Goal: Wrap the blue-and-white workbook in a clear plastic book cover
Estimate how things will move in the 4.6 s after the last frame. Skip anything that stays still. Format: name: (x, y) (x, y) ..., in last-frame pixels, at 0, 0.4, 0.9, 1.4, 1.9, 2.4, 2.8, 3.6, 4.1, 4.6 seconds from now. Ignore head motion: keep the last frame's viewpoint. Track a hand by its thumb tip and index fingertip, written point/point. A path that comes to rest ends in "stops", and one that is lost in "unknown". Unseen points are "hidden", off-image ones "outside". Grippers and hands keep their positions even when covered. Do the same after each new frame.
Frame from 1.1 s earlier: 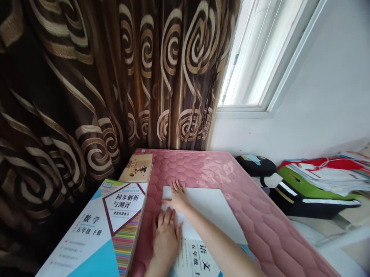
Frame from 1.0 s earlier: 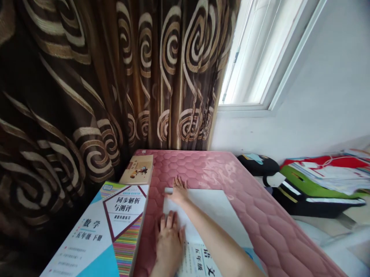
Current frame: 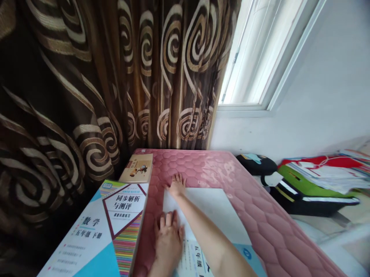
left hand: (178, 225)/(176, 212) (179, 225)/(176, 214) (178, 225)/(177, 212) (210, 229)/(208, 214) (247, 233)/(232, 211) (249, 234)/(234, 212) (249, 235)/(235, 214) (248, 234)/(236, 215) (224, 221)/(218, 203) (188, 202)/(186, 190)
right hand: (165, 183)/(173, 174) (162, 195)/(171, 179) (191, 207)/(189, 195) (225, 214)/(221, 203) (228, 206)/(228, 197) (223, 193)/(229, 185) (223, 195)/(230, 186) (222, 189)/(229, 184) (222, 205)/(215, 196) (187, 197)/(187, 188)

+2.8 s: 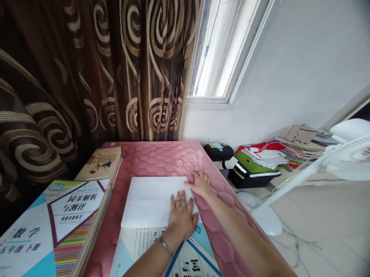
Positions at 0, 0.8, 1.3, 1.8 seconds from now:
left hand: (199, 213)/(192, 198) (199, 213)/(193, 198) (182, 205)/(179, 190) (153, 193)/(152, 182)
right hand: (186, 182)/(192, 173) (185, 177)/(192, 171) (183, 191)/(179, 183) (151, 188)/(153, 180)

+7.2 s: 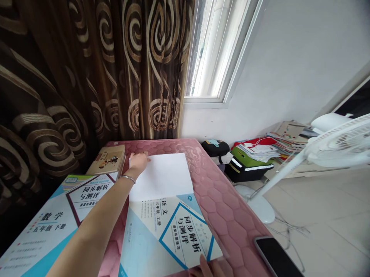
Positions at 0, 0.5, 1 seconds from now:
blue-and-white Chinese workbook: (163, 202) (175, 193) (158, 207)
clear plastic book cover: (161, 192) (168, 188) (147, 207)
left hand: (149, 159)/(146, 158) (134, 168)/(130, 171) (113, 199)/(107, 207)

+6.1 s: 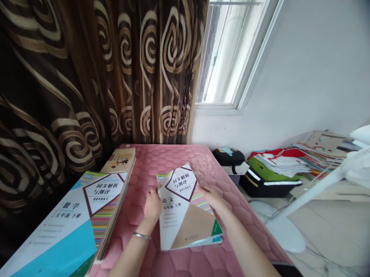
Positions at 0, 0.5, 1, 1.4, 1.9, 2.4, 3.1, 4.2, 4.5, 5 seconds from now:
blue-and-white Chinese workbook: (186, 209) (185, 212) (176, 216) stops
clear plastic book cover: (186, 209) (185, 212) (176, 216) stops
left hand: (156, 194)/(155, 190) (160, 196)/(157, 191) (151, 195)/(149, 190) (181, 198)/(180, 187) (164, 186)/(160, 177) (163, 228)/(163, 210) (162, 228)/(160, 211) (169, 222)/(170, 205) (160, 240)/(163, 222) (160, 240)/(163, 221)

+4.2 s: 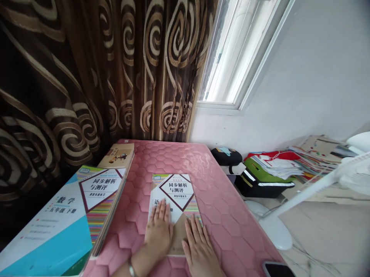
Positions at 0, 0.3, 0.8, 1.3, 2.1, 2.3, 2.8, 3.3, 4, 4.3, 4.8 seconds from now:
blue-and-white Chinese workbook: (175, 212) (175, 212) (175, 212) (176, 212) (175, 204) (176, 206) (175, 209) stops
clear plastic book cover: (175, 212) (175, 212) (175, 212) (176, 213) (174, 206) (175, 208) (176, 212) (170, 203) (167, 164) (166, 166) (174, 170)
left hand: (166, 219)/(167, 202) (156, 237)/(161, 219) (157, 237)/(161, 218) (156, 236)/(160, 219) (131, 227)/(132, 209) (137, 225)/(142, 209) (149, 234)/(154, 221) (146, 204)/(141, 193) (146, 206)/(144, 196) stops
right hand: (184, 242)/(184, 220) (179, 241)/(179, 220) (192, 224)/(193, 210) (188, 205)/(186, 205) (189, 215)/(179, 206) (191, 227)/(180, 220) (191, 241)/(183, 228) (196, 203)/(194, 212) (176, 154)/(178, 153) (178, 167)/(176, 159) (199, 238)/(191, 216)

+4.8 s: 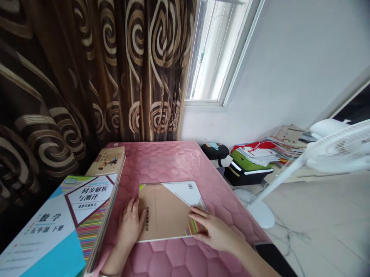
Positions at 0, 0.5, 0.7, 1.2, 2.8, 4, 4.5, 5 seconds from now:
blue-and-white Chinese workbook: (171, 209) (171, 209) (171, 209) (172, 210) (176, 228) (176, 228) (179, 239) (179, 239)
clear plastic book cover: (165, 168) (165, 168) (165, 168) (165, 168) (165, 168) (166, 181) (164, 191) (160, 194)
left hand: (142, 210)/(140, 200) (147, 239)/(152, 221) (146, 240)/(152, 221) (147, 228)/(151, 227) (167, 263)/(173, 251) (143, 180)/(145, 180) (139, 194)/(140, 190) (139, 208)/(136, 198)
right hand: (197, 234)/(187, 214) (199, 232)/(191, 221) (200, 236)/(191, 222) (198, 218)/(194, 225) (176, 191)/(167, 189) (148, 219)/(153, 199) (153, 239)/(155, 214) (151, 236)/(150, 214)

